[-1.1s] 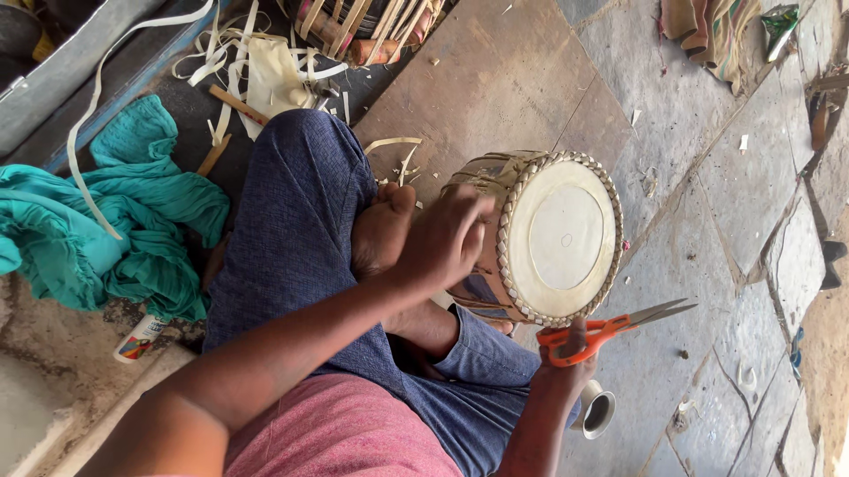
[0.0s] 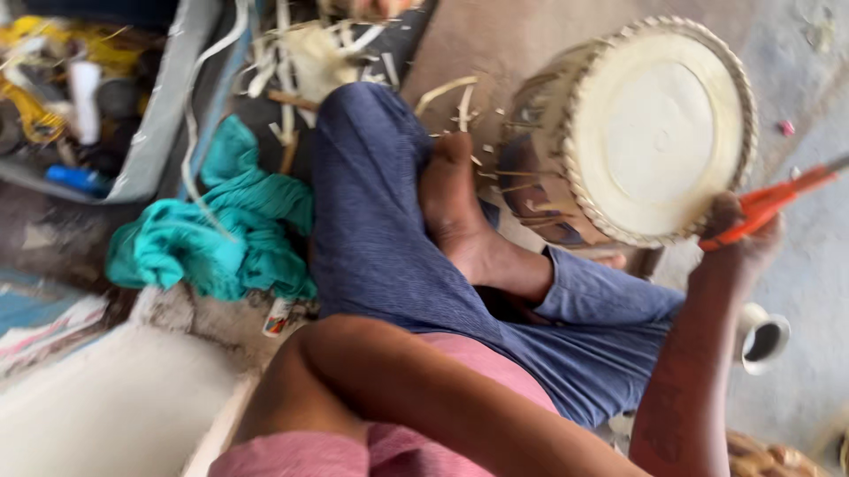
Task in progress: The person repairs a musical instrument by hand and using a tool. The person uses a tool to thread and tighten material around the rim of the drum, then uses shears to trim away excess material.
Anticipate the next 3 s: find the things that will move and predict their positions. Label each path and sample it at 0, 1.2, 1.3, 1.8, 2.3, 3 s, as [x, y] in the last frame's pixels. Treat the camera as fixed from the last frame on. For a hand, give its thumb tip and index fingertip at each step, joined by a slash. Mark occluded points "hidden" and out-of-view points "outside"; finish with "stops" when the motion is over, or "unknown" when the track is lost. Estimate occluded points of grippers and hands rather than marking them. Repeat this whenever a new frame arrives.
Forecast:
hand drum with cream head and braided rim: [634, 136] [603, 148] [604, 148] [603, 150] stops
orange-handled scissors: [785, 193] [559, 304] [556, 303] [544, 297] [546, 281] [552, 308]
left hand: [552, 276]/[548, 270] [535, 204]/[531, 208] [531, 208]/[530, 209] [528, 208]/[528, 208] [530, 213]/[525, 212] [489, 146]/[482, 105]
right hand: [726, 198]/[742, 200] [530, 349]/[553, 335] [527, 351]/[553, 342] [523, 345]/[549, 343] [525, 324]/[554, 319] [531, 349]/[559, 347]

